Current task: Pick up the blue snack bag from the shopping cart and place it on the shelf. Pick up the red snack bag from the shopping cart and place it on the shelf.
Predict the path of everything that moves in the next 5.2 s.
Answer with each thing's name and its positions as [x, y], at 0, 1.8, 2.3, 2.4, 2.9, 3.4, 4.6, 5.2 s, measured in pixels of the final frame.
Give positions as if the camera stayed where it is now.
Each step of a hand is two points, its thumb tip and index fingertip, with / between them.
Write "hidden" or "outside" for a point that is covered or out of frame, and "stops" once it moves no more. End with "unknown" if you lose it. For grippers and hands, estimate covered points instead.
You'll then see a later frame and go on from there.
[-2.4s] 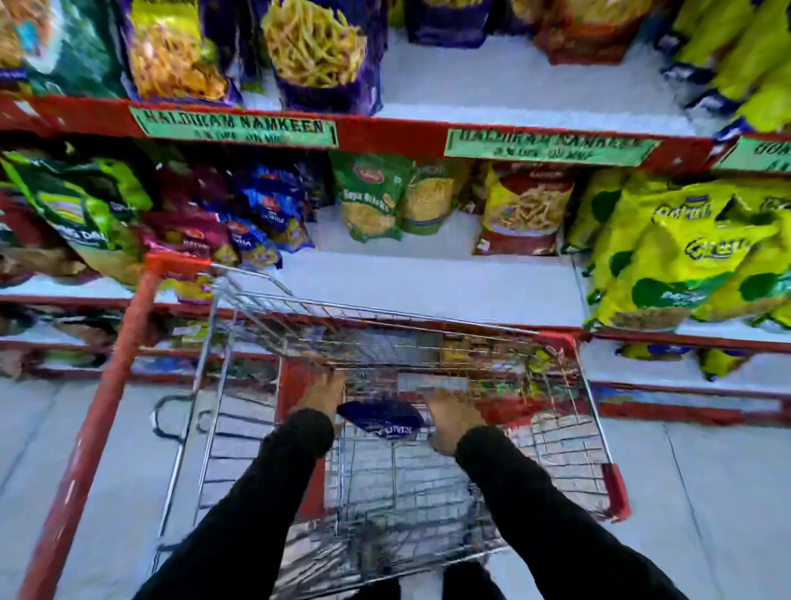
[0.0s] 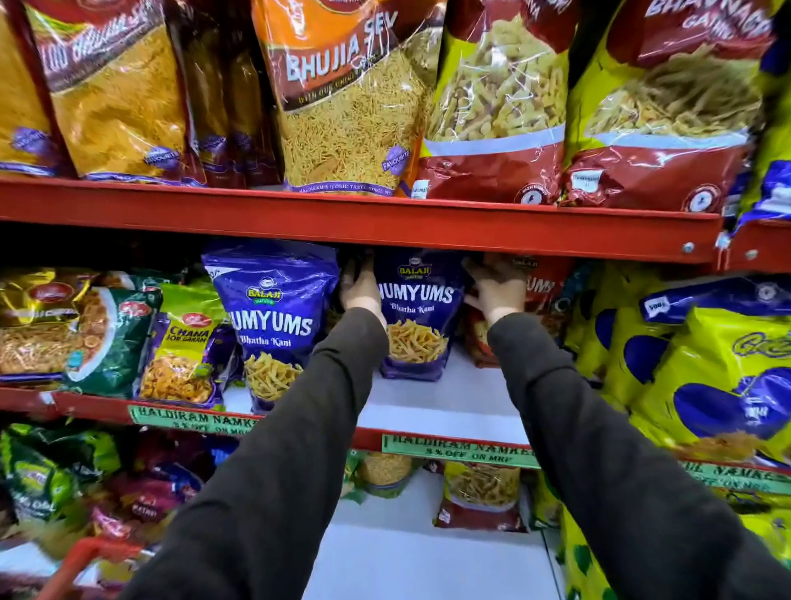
blue Numyums snack bag: [417, 312] [390, 361] stops
red Numyums snack bag: hidden hidden outside outside outside outside [557, 332] [547, 342]
left hand: [369, 257]/[358, 259] [379, 461]/[393, 444] unknown
right hand: [460, 264]/[472, 261] [475, 467]/[465, 460] outside outside outside outside [599, 315]/[592, 307] [589, 359]/[560, 362]

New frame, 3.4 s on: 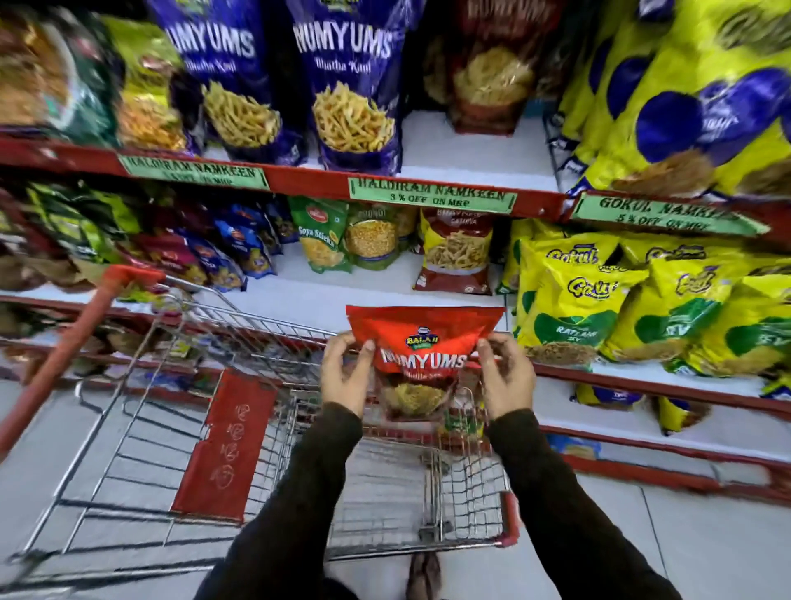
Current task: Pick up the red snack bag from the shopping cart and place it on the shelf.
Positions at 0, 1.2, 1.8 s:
red Numyums snack bag: [420, 359] [513, 53] [505, 72]
left hand: [370, 346]/[367, 341] [459, 30]/[453, 22] [453, 100]/[462, 99]
right hand: [480, 342]/[479, 343] [584, 30]/[579, 21] [560, 89]/[534, 105]

